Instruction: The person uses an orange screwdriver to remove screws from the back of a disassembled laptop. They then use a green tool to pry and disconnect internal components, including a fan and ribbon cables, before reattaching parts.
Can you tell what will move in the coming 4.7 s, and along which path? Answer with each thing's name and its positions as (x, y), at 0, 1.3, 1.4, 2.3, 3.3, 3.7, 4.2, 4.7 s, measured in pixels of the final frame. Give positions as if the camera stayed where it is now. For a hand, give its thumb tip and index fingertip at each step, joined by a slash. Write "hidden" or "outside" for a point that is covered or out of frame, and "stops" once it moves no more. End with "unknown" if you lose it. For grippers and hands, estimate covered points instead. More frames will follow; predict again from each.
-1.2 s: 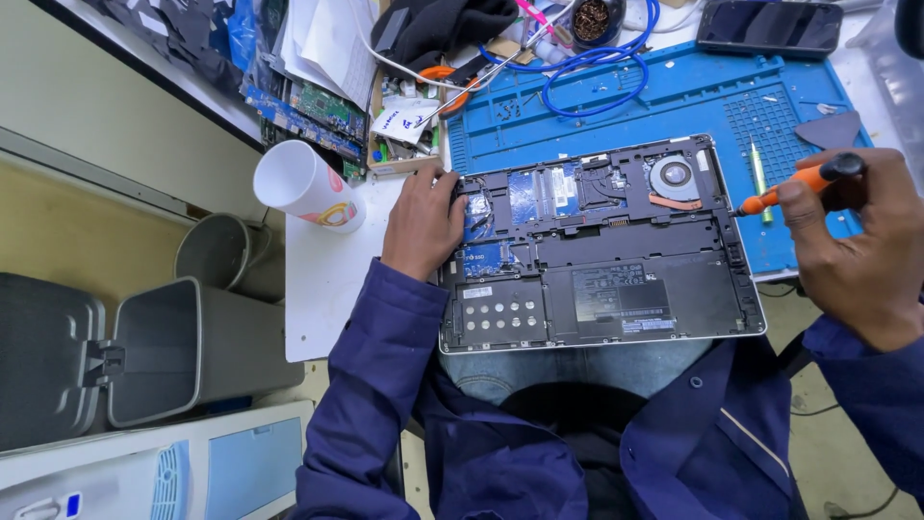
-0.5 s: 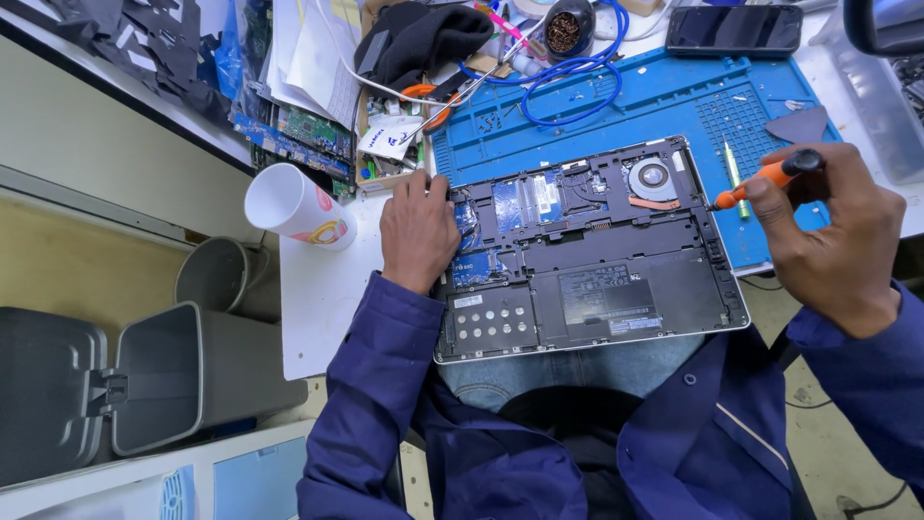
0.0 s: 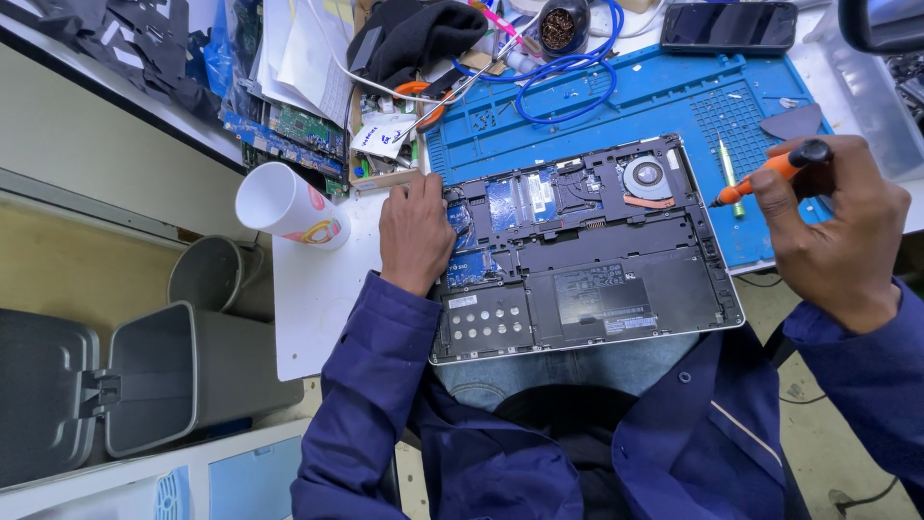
orange screwdriver with black cap: (772, 170) (671, 127) (661, 122) (646, 128) stops
left hand: (427, 207)/(436, 199) (447, 200)/(438, 185) (443, 200)/(437, 188) (442, 198)/(435, 194) (470, 247)/(502, 225) (501, 243)/(506, 223) (506, 235)/(510, 232) (501, 252)/(502, 232)
right hand: (757, 165)/(784, 154) (657, 138)/(655, 134) (636, 136)/(670, 137) (619, 159)/(652, 131) (625, 158)/(666, 137) stops

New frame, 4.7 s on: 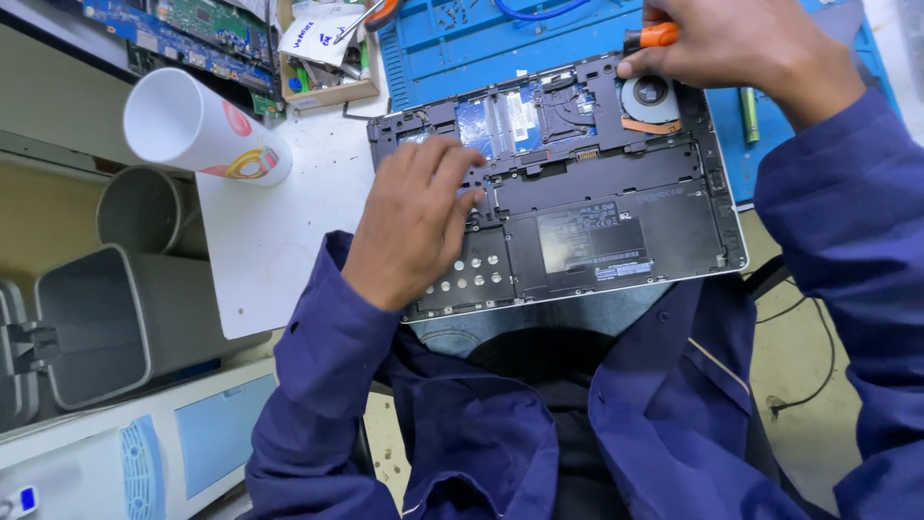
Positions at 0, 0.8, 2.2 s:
orange screwdriver with black cap: (658, 35) (648, 28) (519, 307)
left hand: (478, 191)/(479, 166) (488, 292)/(487, 302) (463, 303)/(508, 285)
right hand: (625, 71)/(680, 46) (590, 70)/(590, 65) (500, 326)/(526, 303)

